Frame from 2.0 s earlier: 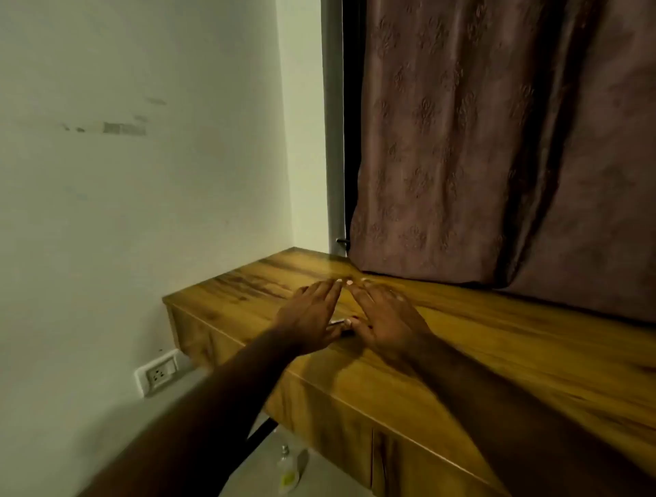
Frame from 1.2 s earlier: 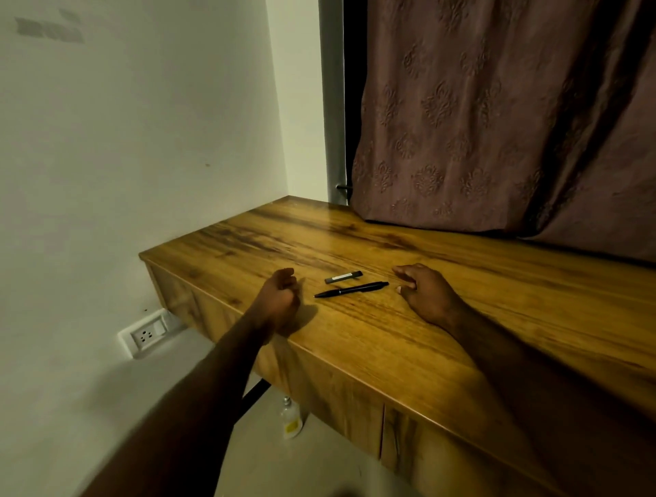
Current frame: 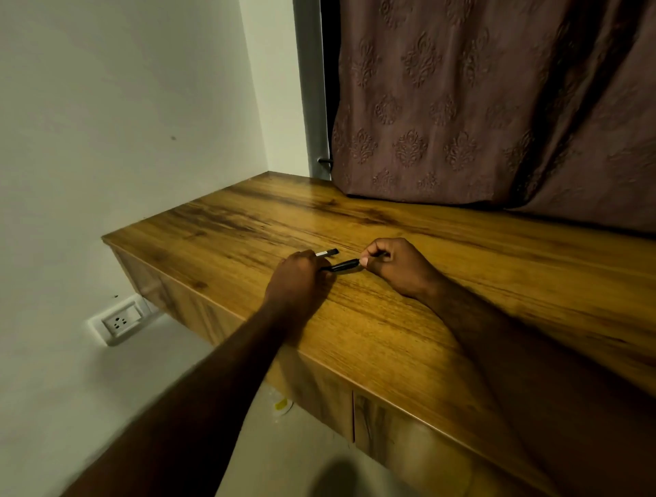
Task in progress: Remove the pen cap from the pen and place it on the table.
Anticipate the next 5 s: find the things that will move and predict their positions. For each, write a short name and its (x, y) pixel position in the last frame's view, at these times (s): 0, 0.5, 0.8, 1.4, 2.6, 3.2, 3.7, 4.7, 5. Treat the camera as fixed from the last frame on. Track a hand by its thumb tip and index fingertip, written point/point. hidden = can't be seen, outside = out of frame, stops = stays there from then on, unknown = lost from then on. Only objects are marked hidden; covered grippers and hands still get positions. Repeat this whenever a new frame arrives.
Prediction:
small black pen cap: (373, 254) (381, 242) (393, 243) (398, 253) hidden hidden hidden (398, 253) (398, 253)
left hand: (332, 268)/(328, 274) (331, 269)/(326, 274) (333, 268)/(329, 268) (333, 268)/(328, 272) (337, 271)/(335, 262) (337, 269)/(334, 264) (338, 264)/(335, 253) (327, 277)/(325, 280) (325, 278)/(325, 277)
right hand: (361, 259)/(362, 261) (385, 245)/(384, 245) (400, 244)/(396, 241) (401, 250)/(392, 249) (368, 254)/(368, 258) (368, 257)/(366, 259) (376, 254)/(373, 256) (407, 265)/(406, 265) (405, 264)/(406, 264)

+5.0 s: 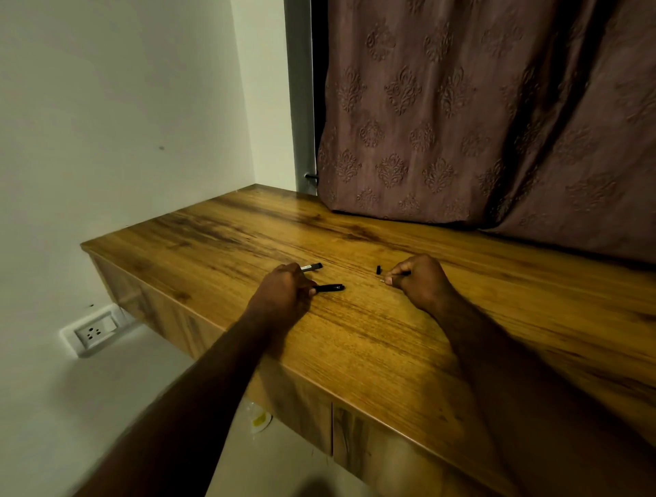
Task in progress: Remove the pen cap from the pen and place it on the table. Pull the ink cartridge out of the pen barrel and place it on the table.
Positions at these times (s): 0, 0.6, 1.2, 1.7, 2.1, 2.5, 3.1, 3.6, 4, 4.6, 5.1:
black pen barrel: (321, 289) (323, 290) (313, 292) (308, 289) (338, 294) stops
clear refill case with white label: (309, 267) (309, 267) (303, 269) (304, 268) (318, 251) (347, 281) (331, 288) (328, 285) (326, 280) (335, 285) (344, 282)
square black refill case lid: (318, 265) (318, 265) (318, 266) (317, 266) (331, 242) (361, 276) (346, 283) (351, 275) (348, 289) (343, 311) (343, 311)
left hand: (308, 292)/(308, 291) (314, 290)/(318, 284) (287, 265)/(279, 268) (297, 272)/(292, 272) (306, 262)/(305, 259) (336, 289)/(335, 282) (334, 294)/(326, 296) (325, 290)/(323, 286) (323, 284)/(322, 279) (332, 291)/(329, 288) (333, 299)/(331, 286)
right hand: (385, 280)/(386, 279) (350, 282)/(345, 275) (335, 293)/(336, 281) (337, 286)/(338, 266) (350, 255)/(352, 269) (363, 269)/(359, 273) (349, 279)/(344, 280) (356, 271)/(351, 275) (340, 305)/(341, 313) (355, 280)/(350, 286) (352, 280)/(347, 283)

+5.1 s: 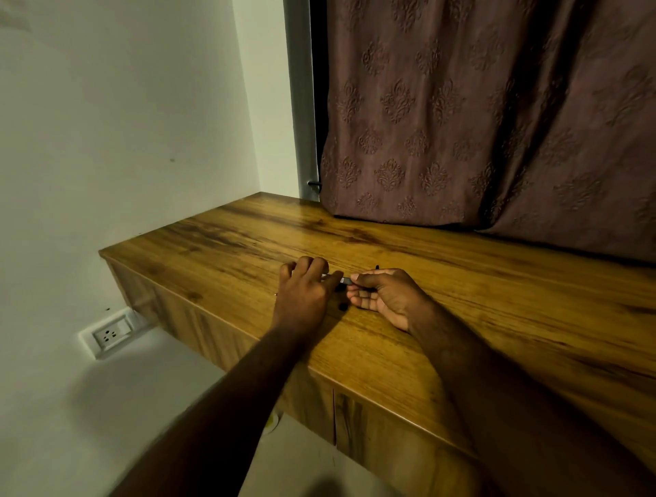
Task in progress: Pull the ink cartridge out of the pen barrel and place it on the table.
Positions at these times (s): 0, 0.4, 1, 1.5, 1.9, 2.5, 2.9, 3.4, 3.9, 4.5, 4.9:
clear refill case with white label: (343, 280) (331, 275) (340, 277) (345, 276) (336, 267) (336, 268) (334, 273) (334, 277) (334, 277) (338, 262) (334, 271)
left hand: (333, 295)/(332, 284) (333, 289)/(336, 276) (329, 286)/(331, 273) (330, 285)/(336, 268) (323, 272)/(310, 238) (325, 272)/(322, 239) (335, 283)/(326, 255) (328, 284)/(329, 275) (322, 284)/(326, 261) (328, 272)/(314, 237) (315, 268)/(315, 249)
right hand: (351, 278)/(347, 281) (351, 278)/(346, 280) (349, 278)/(346, 279) (350, 276)/(347, 277) (353, 273)/(349, 275) (351, 274)/(347, 275) (349, 274)/(344, 276) (354, 265)/(344, 277) (347, 275)/(343, 278) (357, 270)/(352, 270) (350, 274)/(345, 276)

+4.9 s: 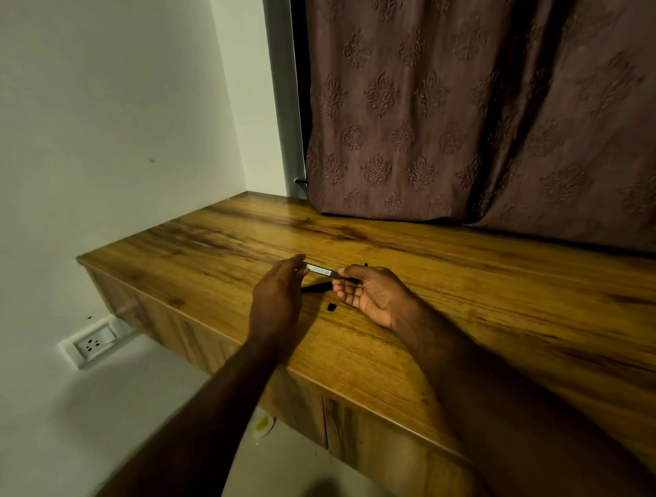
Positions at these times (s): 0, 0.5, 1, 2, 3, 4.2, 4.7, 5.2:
clear refill case with white label: (320, 271) (320, 271) (319, 269) (317, 265) (306, 254) (312, 259) stops
thin dark refill stick: hidden (353, 277) (350, 272) (345, 263) hidden (368, 274) (368, 275) hidden
left hand: (301, 269)/(300, 249) (299, 273)/(307, 259) (299, 273)/(306, 260) (300, 270)/(304, 259) (304, 268)/(301, 266) (309, 271)/(304, 274) stops
right hand: (337, 273)/(332, 276) (353, 256)/(335, 274) (341, 273)/(332, 274) (353, 260)/(350, 262) (390, 257)/(390, 264) (374, 276)/(380, 284) (369, 278)/(376, 285) (332, 284)/(339, 296)

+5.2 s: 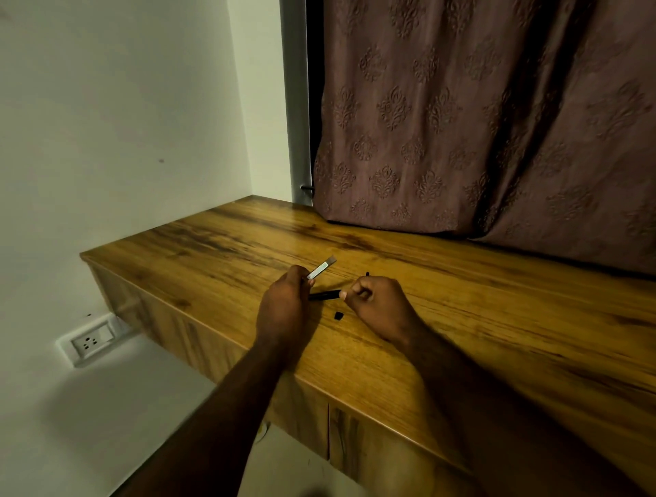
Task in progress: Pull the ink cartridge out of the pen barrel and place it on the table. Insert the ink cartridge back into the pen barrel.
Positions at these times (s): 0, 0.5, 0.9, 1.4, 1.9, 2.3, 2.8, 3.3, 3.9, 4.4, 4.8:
black pen barrel: (322, 296) (322, 296) (322, 296) (322, 296) (322, 296) (322, 296) (322, 296) (322, 296) (320, 297) (317, 297) (316, 283)
clear refill case with white label: (320, 270) (321, 271) (326, 277) (332, 280) (330, 279) (330, 280) (299, 260) (290, 275) (275, 279) stops
square black refill case lid: (338, 316) (350, 288) (359, 267) (351, 272) (350, 275) (349, 277) (310, 251) (301, 270) (302, 273) (302, 273) hidden
left hand: (308, 278)/(309, 279) (308, 278)/(309, 277) (316, 289)/(314, 283) (323, 292)/(322, 285) (315, 285)/(319, 282) (315, 285)/(319, 282) (283, 274)/(291, 275) (280, 281)/(278, 281) (311, 301)/(302, 290) (314, 296)/(310, 291) (313, 287)/(303, 287)
right hand: (340, 293)/(347, 305) (334, 317)/(335, 314) (363, 269)/(360, 263) (357, 274)/(354, 268) (356, 278)/(351, 270) (357, 278)/(349, 270) (365, 268)/(357, 263) (377, 255)/(371, 253) (375, 280)/(380, 286) (376, 283)/(384, 285) (389, 271)/(387, 277)

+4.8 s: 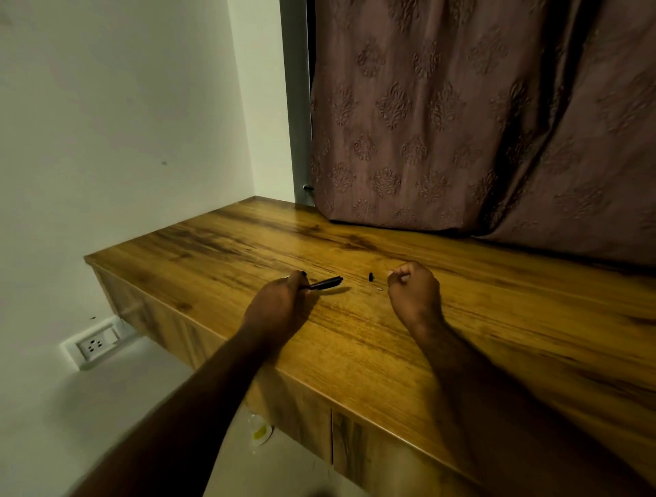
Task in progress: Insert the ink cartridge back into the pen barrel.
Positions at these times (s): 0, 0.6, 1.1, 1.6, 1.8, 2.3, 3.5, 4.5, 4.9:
black pen barrel: (316, 286) (307, 251) (323, 266) (326, 266) (326, 268) (330, 271) stops
thin dark refill stick: hidden (341, 274) (335, 282) (356, 273) (357, 267) (355, 268) hidden hidden hidden
left hand: (316, 289)/(306, 288) (313, 265)/(310, 259) (324, 275)/(323, 278) (331, 273)/(323, 281) (334, 278)/(322, 285) (334, 280)/(320, 286) (337, 283)/(325, 288) (334, 280)/(325, 285) (329, 282)/(327, 277)
right hand: (393, 272)/(391, 278) (350, 275)/(348, 278) (341, 280)/(337, 283) (367, 266)/(367, 265) (374, 259)/(373, 258) (364, 263)/(363, 261) (360, 272)/(353, 272) (363, 274)/(353, 267) (373, 273)/(369, 258)

